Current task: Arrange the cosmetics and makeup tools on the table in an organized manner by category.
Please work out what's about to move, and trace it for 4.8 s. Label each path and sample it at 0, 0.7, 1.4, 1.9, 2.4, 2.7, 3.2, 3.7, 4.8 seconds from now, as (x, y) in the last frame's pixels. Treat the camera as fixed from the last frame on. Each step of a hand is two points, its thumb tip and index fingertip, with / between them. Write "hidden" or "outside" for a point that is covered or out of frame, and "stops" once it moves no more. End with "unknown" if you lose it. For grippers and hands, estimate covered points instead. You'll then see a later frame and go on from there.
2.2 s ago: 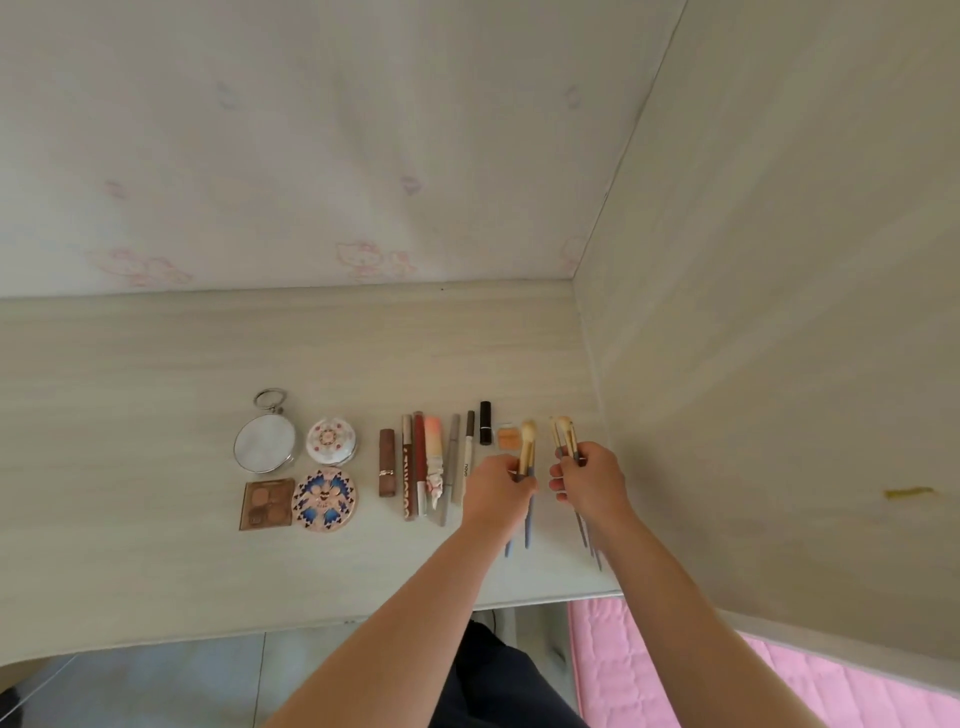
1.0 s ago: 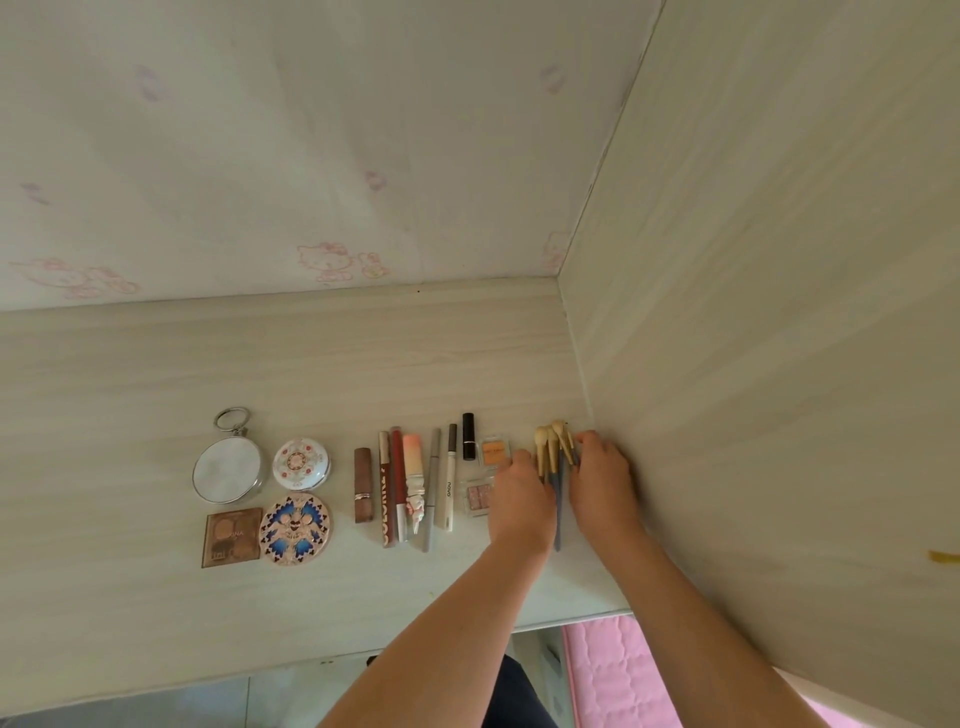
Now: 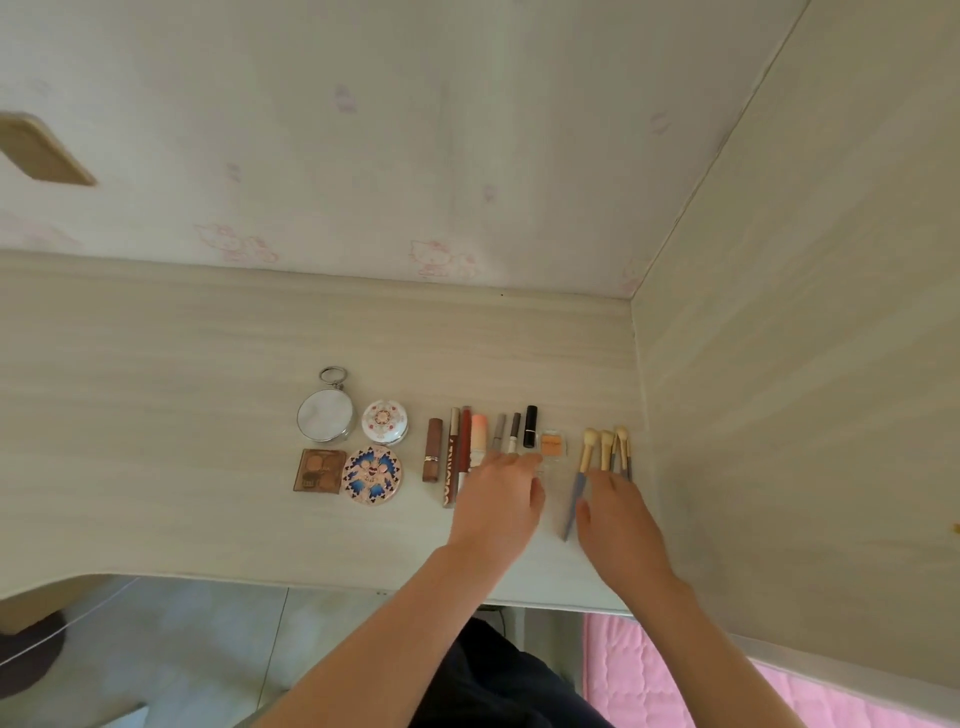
round silver compact with ring: (326, 414) (326, 414) (328, 415) (325, 414) (278, 388) (211, 379) (106, 380) (123, 386) (58, 471)
left hand: (535, 470)/(544, 447) (333, 474)/(340, 454) (308, 415)/(308, 386) (308, 416)/(311, 386) (258, 396)/(270, 366) (180, 387)/(203, 357) (86, 393)/(109, 357) (113, 428)/(125, 359) (47, 512)/(50, 444)
right hand: (585, 492)/(585, 468) (404, 475)/(403, 448) (322, 467)/(368, 420) (314, 470)/(357, 427) (263, 407)/(309, 366) (220, 405)/(247, 349) (101, 401)/(128, 343) (126, 410)/(137, 360) (76, 495)/(79, 451)

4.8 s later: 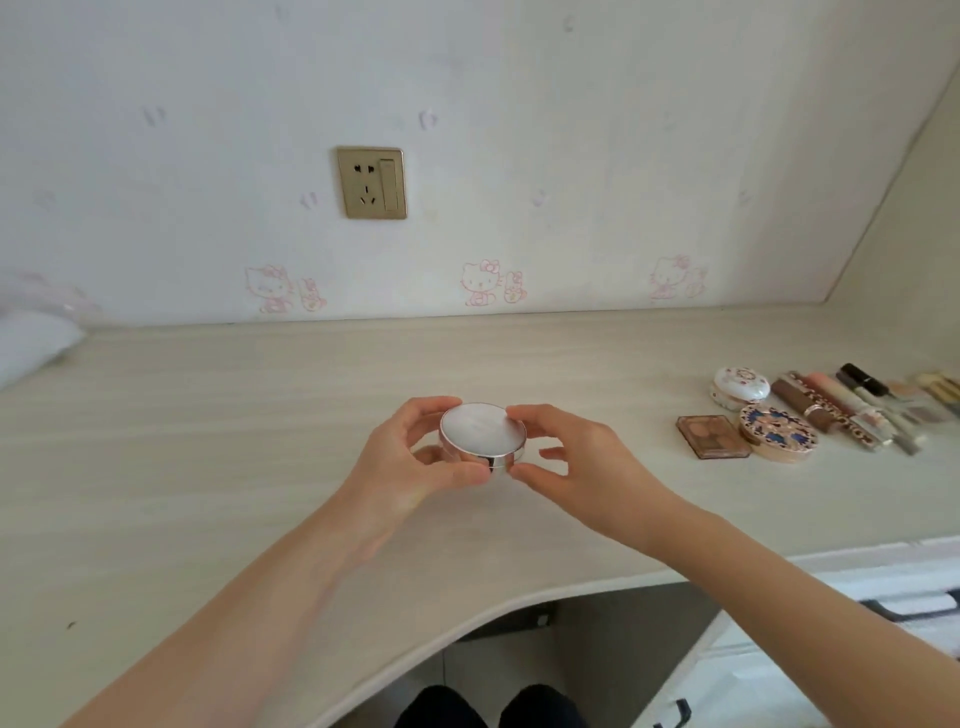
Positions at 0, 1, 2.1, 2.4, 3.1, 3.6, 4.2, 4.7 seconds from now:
round silver compact with ring: (482, 435) (508, 416) (500, 434) (502, 440) (498, 443) (496, 443) (480, 424) (484, 458)
left hand: (492, 481)/(465, 405) (488, 422)/(491, 392) (502, 460)/(493, 410) (504, 478)/(500, 419) (494, 488)/(489, 425) (496, 492)/(485, 422) (493, 473)/(467, 405) (512, 504)/(484, 415)
right hand: (511, 462)/(502, 408) (507, 407)/(506, 398) (497, 456)/(502, 421) (499, 468)/(503, 443) (497, 478)/(459, 398) (495, 475)/(457, 409) (502, 427)/(456, 396) (517, 472)/(480, 450)

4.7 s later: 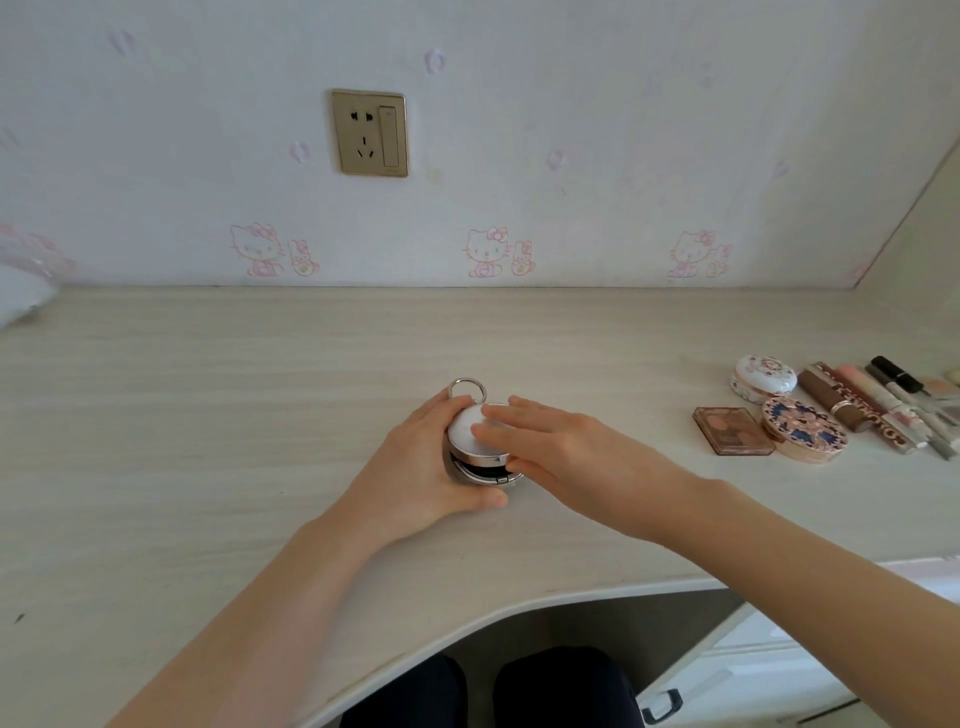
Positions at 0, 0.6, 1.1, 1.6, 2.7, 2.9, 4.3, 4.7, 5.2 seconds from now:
round silver compact with ring: (483, 446) (484, 453) (486, 454) (485, 453) (460, 411) (444, 381) (400, 328) stops
left hand: (511, 498)/(485, 398) (501, 493)/(447, 388) (491, 490)/(440, 382) (490, 492)/(444, 386) (463, 437)/(452, 397) (447, 399)/(433, 372) (397, 368)/(390, 339) (541, 395)/(540, 366) (710, 406)/(702, 380)
right hand: (519, 463)/(480, 437) (505, 460)/(470, 437) (499, 410)/(469, 393) (499, 408)/(474, 376) (471, 433)/(471, 404) (454, 399)/(451, 375) (491, 368)/(492, 328) (638, 398)/(631, 359) (799, 426)/(796, 407)

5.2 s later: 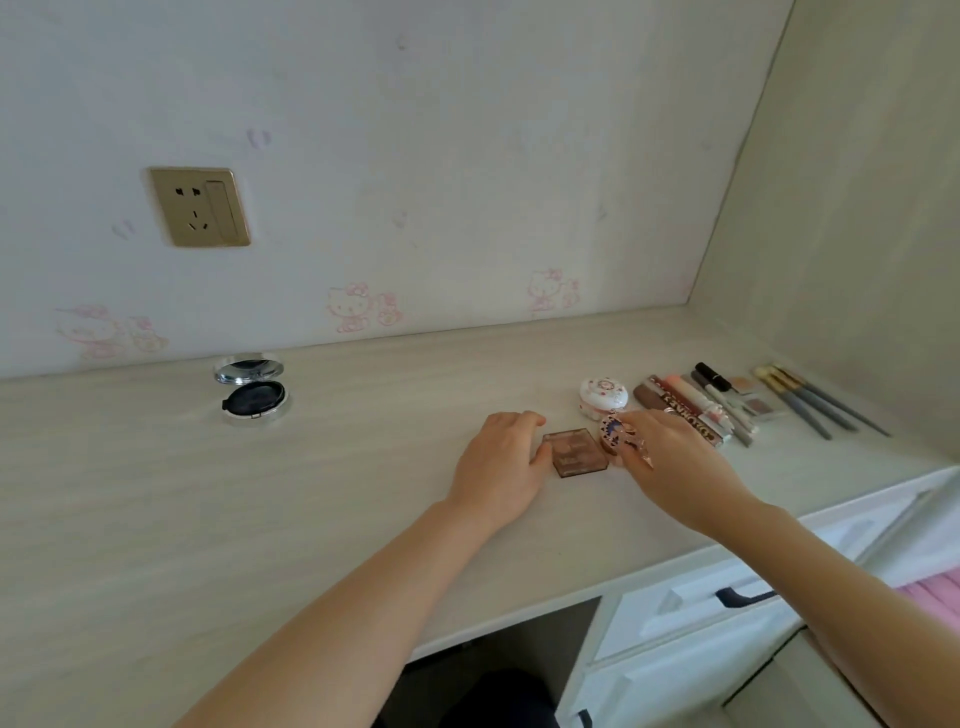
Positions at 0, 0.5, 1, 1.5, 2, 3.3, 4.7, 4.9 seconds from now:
blue and rose-gold ornate compact: (618, 434) (632, 437) (639, 436) (642, 439) (538, 458) (316, 481) (341, 508) (340, 503)
left hand: (546, 435)/(542, 410) (613, 425)/(591, 419) (628, 439)/(606, 405) (626, 448)/(615, 408) (516, 459)/(507, 434) (312, 499)/(314, 460) (347, 544)/(332, 492) (348, 536)/(332, 492)
right hand: (620, 441)/(621, 423) (636, 442)/(658, 427) (631, 454)/(669, 427) (664, 439)/(666, 429) (564, 449)/(562, 427) (311, 518)/(321, 444) (349, 471)/(344, 478) (351, 462)/(347, 475)

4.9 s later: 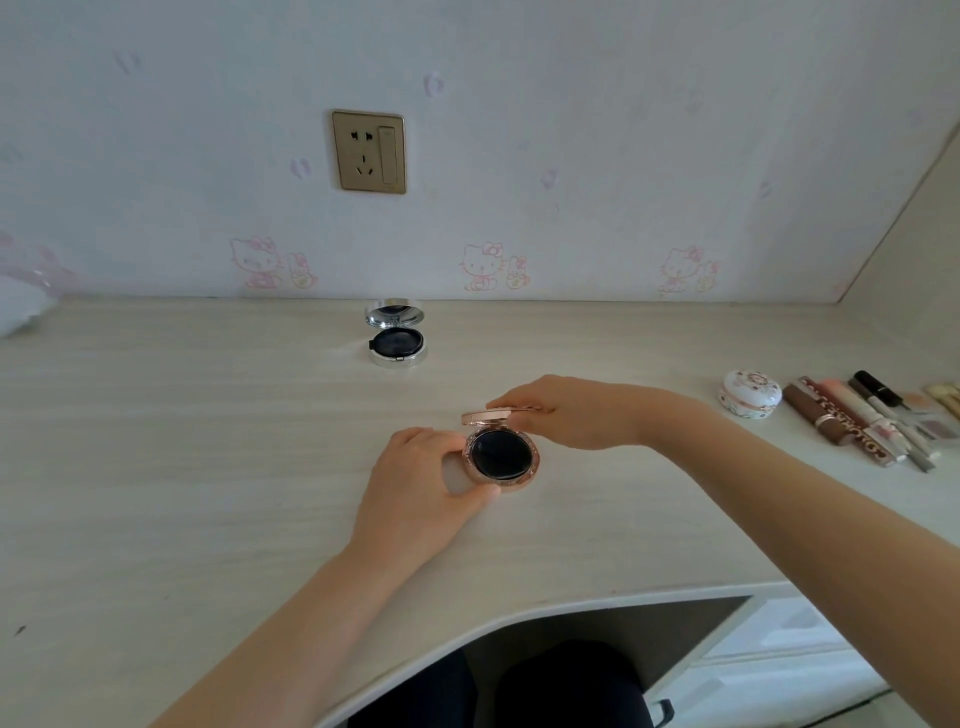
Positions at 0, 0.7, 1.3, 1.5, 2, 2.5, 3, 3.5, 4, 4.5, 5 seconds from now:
blue and rose-gold ornate compact: (499, 452) (498, 447) (498, 435) (498, 414) (479, 358) (469, 344) stops
left hand: (495, 485)/(480, 440) (486, 474)/(473, 427) (478, 473)/(480, 434) (479, 445)/(480, 417) (461, 390)/(462, 377) (452, 370)/(451, 365) (448, 378)/(448, 361) (557, 402)/(558, 385) (681, 409)/(679, 395) (743, 377)/(718, 364) (751, 388)/(736, 369)
right hand: (509, 415)/(496, 426) (545, 425)/(550, 406) (513, 465)/(511, 431) (509, 434)/(506, 401) (491, 374)/(490, 353) (481, 356)/(481, 339) (498, 360)/(497, 338) (611, 407)/(609, 375) (754, 426)/(751, 401) (777, 383)/(789, 375) (770, 389)/(780, 380)

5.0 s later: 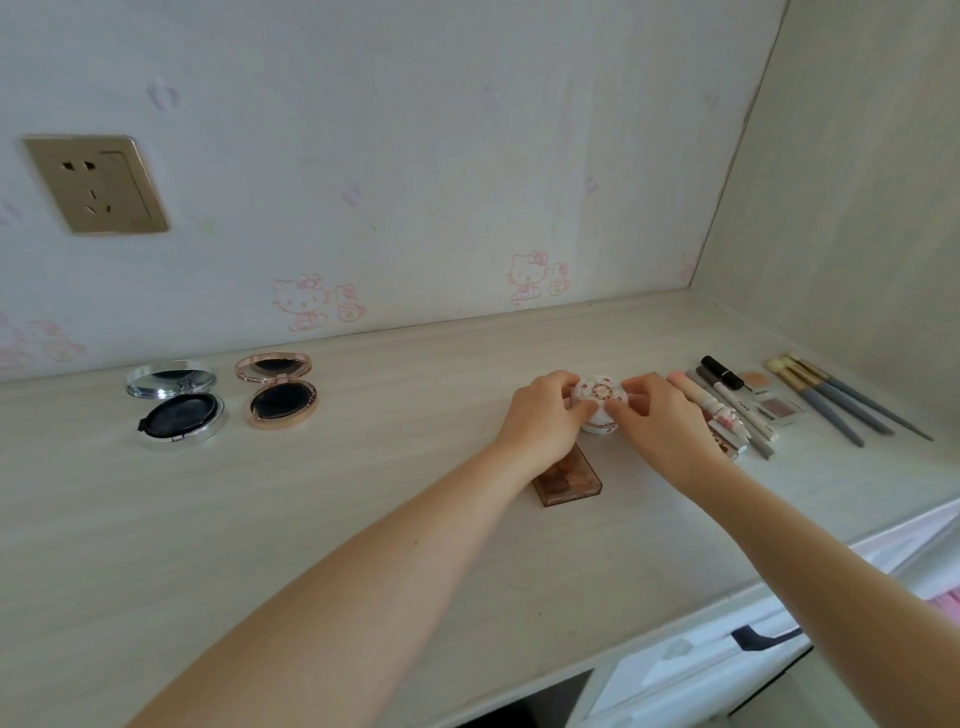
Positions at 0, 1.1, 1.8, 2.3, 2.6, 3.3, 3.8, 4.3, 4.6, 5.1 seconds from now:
small white floral compact: (598, 404) (419, 446) (286, 508) (277, 521) (278, 516) (306, 538) stops
left hand: (591, 400)/(579, 380) (430, 491)/(416, 415) (286, 565)/(266, 489) (289, 576)/(260, 494) (291, 572)/(259, 491) (307, 581)/(264, 469) (306, 576)/(262, 470) (306, 575)/(265, 473) (308, 579)/(270, 491) (303, 574)/(292, 520)
right hand: (608, 399)/(621, 385) (436, 431)/(431, 403) (304, 508)/(280, 462) (245, 556)/(263, 478) (257, 544)/(260, 471) (280, 542)/(282, 481) (280, 494)/(279, 466) (277, 506)/(276, 458) (326, 541)/(358, 462) (307, 568)/(332, 506)

